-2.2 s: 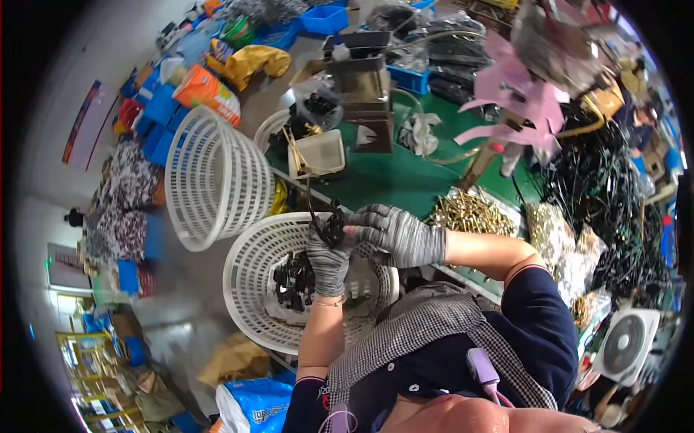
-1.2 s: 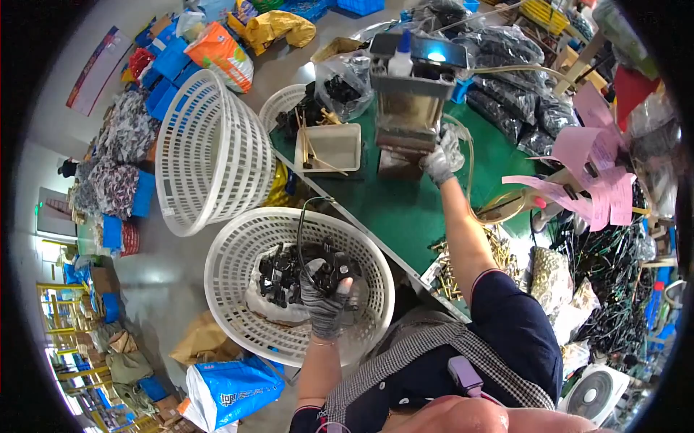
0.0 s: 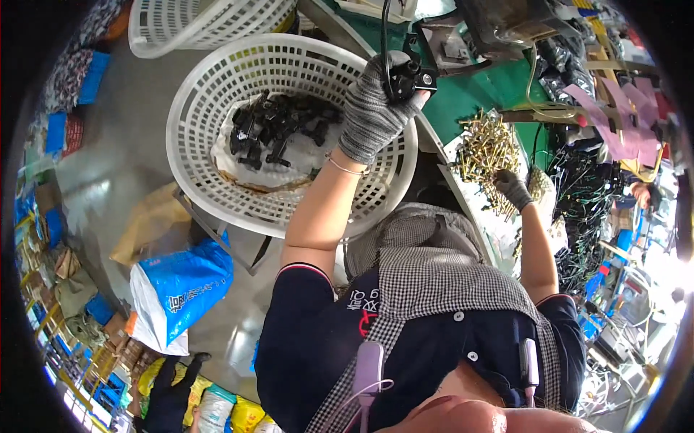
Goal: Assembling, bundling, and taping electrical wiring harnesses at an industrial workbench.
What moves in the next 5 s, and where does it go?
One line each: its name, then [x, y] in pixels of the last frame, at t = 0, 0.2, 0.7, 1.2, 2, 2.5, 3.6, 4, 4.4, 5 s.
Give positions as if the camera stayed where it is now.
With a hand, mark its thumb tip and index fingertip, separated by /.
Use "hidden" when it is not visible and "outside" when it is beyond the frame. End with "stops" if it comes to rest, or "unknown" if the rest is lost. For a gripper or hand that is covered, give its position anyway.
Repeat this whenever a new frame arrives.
black switch housing with cable: [408, 80] [387, 86] [405, 62] [446, 31] [454, 31] [461, 35] [456, 33] [455, 34] [446, 26] [516, 217]
left hand: [427, 93]/[405, 64] [401, 96]/[381, 70] [417, 73]/[406, 54] [445, 41]/[442, 25] [456, 42]/[454, 20] [462, 45]/[457, 25] [456, 46]/[455, 20] [457, 47]/[455, 19] [453, 40]/[445, 18] [516, 221]/[517, 199]
right hand: [493, 182]/[494, 174] [485, 194]/[486, 192] [479, 208]/[485, 203] [476, 211]/[483, 207] [478, 210]/[481, 208] [483, 205]/[483, 202] [481, 208]/[479, 207] [478, 211]/[480, 211] [478, 213]/[480, 211] [473, 212]/[481, 207]

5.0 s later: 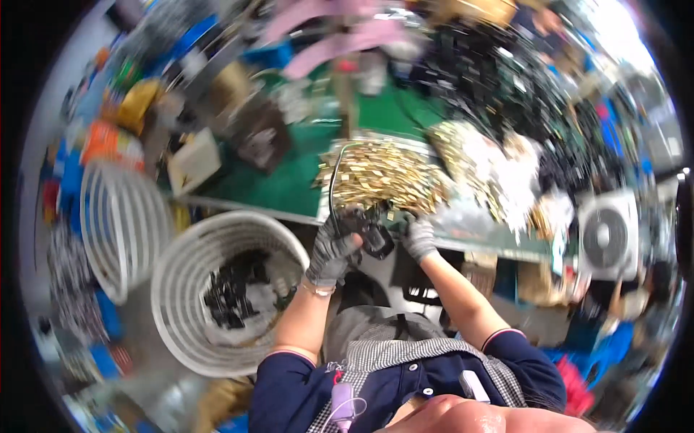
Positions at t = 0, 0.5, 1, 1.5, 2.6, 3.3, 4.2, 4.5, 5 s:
black switch housing with cable: [367, 233] [499, 382] [521, 391] [578, 352] [608, 310] [619, 275] [619, 256] stops
left hand: [357, 242]/[359, 214] [506, 390]/[512, 367] [526, 398]/[528, 387] [592, 345]/[582, 353] [612, 297]/[609, 312] [620, 267]/[619, 271] [619, 247]/[618, 249] stops
right hand: [407, 232]/[411, 220] [507, 373]/[506, 365] [523, 388]/[523, 380] [578, 355]/[574, 347] [610, 314]/[606, 310] [604, 245]/[602, 242] [597, 240]/[595, 237] stops

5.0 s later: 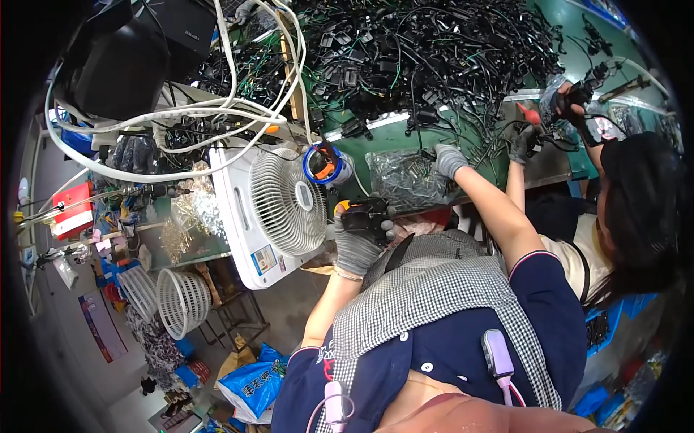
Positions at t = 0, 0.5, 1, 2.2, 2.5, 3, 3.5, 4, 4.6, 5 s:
black switch housing with cable: [365, 216] [363, 218] [363, 222] [368, 220] [377, 221] [383, 225] [375, 222] [371, 236] [370, 226] [374, 231]
black lever: [429, 155] [406, 169] [403, 205] [407, 208] [410, 208] [402, 220] [394, 218] [388, 223] [396, 217] [400, 220]
left hand: [339, 205]/[377, 196] [335, 207]/[371, 193] [332, 213]/[367, 195] [339, 209]/[376, 195] [351, 206]/[389, 199] [369, 208]/[401, 213] [351, 217]/[388, 208] [357, 230]/[389, 213] [347, 220]/[385, 206] [346, 225]/[390, 210]
right hand: [434, 162]/[438, 154] [395, 183]/[392, 173] [391, 216]/[388, 207] [424, 208]/[415, 190] [426, 208]/[417, 195] [464, 169]/[466, 168] [423, 187]/[420, 181] [396, 235]/[402, 221] [395, 231]/[395, 234] [395, 232]/[397, 235]

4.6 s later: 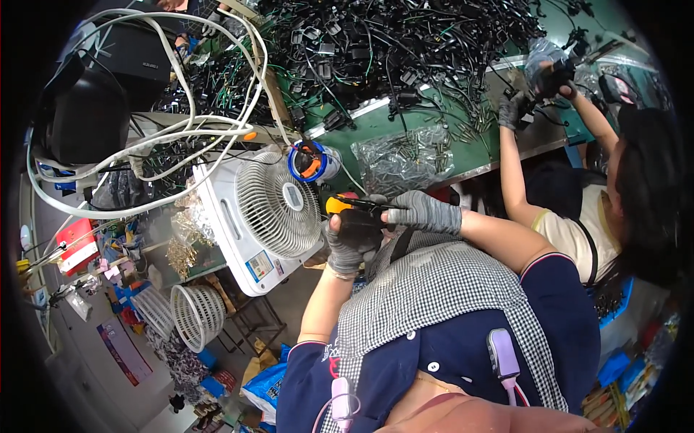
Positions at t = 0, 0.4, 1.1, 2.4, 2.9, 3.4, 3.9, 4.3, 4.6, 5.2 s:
black switch housing with cable: [359, 219] [363, 224] [360, 204] hidden hidden hidden hidden hidden hidden hidden
black switch housing with cable: hidden hidden hidden [391, 97] [378, 187] [362, 194] [371, 199] stops
black lever: hidden hidden hidden hidden [412, 130] [401, 135] [406, 141] [395, 148] [392, 174] [394, 172]
left hand: [334, 217]/[373, 196] [333, 223]/[378, 200] [326, 187]/[381, 191] [401, 105]/[394, 99] [356, 178]/[389, 172] [326, 203]/[358, 178] [340, 191]/[370, 178] [338, 192]/[364, 178] [334, 192]/[357, 174] [335, 190]/[366, 174]
right hand: [385, 221]/[388, 223] [384, 223]/[388, 224] [400, 223]/[387, 199] [451, 93]/[450, 92] [417, 137]/[418, 130] [417, 143]/[417, 142] [420, 143]/[420, 140] [403, 163]/[397, 157] [395, 187]/[386, 169] [400, 186]/[393, 173]

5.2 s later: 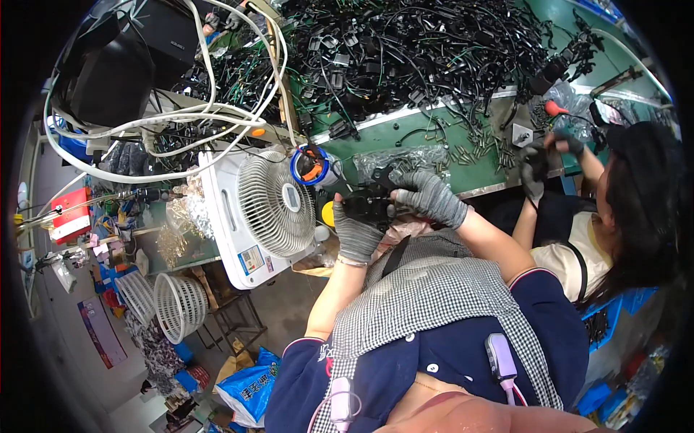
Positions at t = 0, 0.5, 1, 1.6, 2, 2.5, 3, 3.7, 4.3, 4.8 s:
black switch housing with cable: [367, 205] [366, 201] [367, 204] [368, 212] [369, 209] [367, 210] [360, 219] [370, 214] [377, 190] [499, 75]
black lever: [393, 184] [400, 184] [402, 186] [396, 205] [393, 203] [391, 208] [388, 213] [393, 206] [411, 189] hidden
left hand: [334, 195]/[365, 183] [336, 193]/[366, 179] [337, 192]/[370, 182] [348, 196]/[384, 202] [347, 196]/[380, 199] [346, 197]/[382, 199] [336, 201]/[368, 197] [346, 189]/[383, 198] [353, 163]/[391, 172] [341, 130]/[342, 131]
right hand: [397, 197]/[391, 185] [420, 188]/[415, 174] [423, 188]/[418, 174] [420, 196]/[417, 190] [455, 164]/[455, 162] [398, 201]/[392, 193] [386, 225]/[380, 209] [393, 204]/[392, 215] [419, 198]/[425, 188] [477, 88]/[479, 88]

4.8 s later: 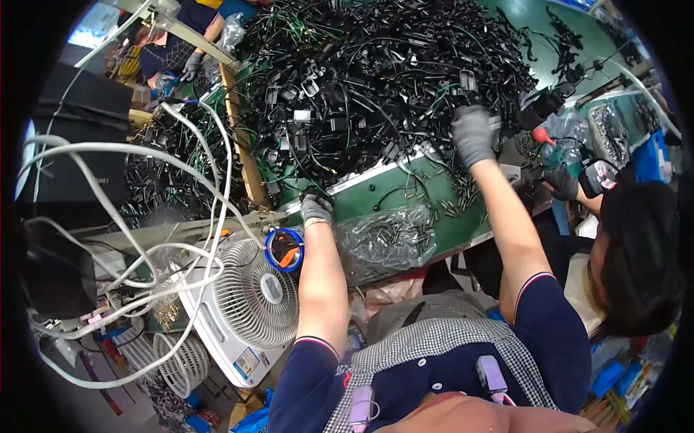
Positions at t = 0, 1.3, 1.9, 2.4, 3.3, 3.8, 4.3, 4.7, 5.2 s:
black switch housing with cable: [316, 198] [347, 287] [338, 296] [343, 292] [336, 295] [341, 300] [343, 303] [346, 307] [355, 307]
black lever: hidden [388, 235] [351, 224] [365, 287] [381, 250] [382, 286] [385, 271] [376, 287] [380, 292]
left hand: [308, 194]/[309, 195] [319, 283]/[346, 270] [313, 297]/[333, 280] [317, 290]/[339, 280] [310, 297]/[338, 280] [311, 300]/[347, 278] [313, 302]/[346, 282] [317, 303]/[347, 284] [324, 302]/[362, 293]
right hand: [446, 128]/[449, 127] [386, 250]/[385, 235] [353, 230]/[350, 221] [361, 296]/[357, 287] [380, 257]/[377, 245] [369, 297]/[368, 282] [386, 279]/[384, 262] [384, 292]/[373, 270] [389, 296]/[369, 274]

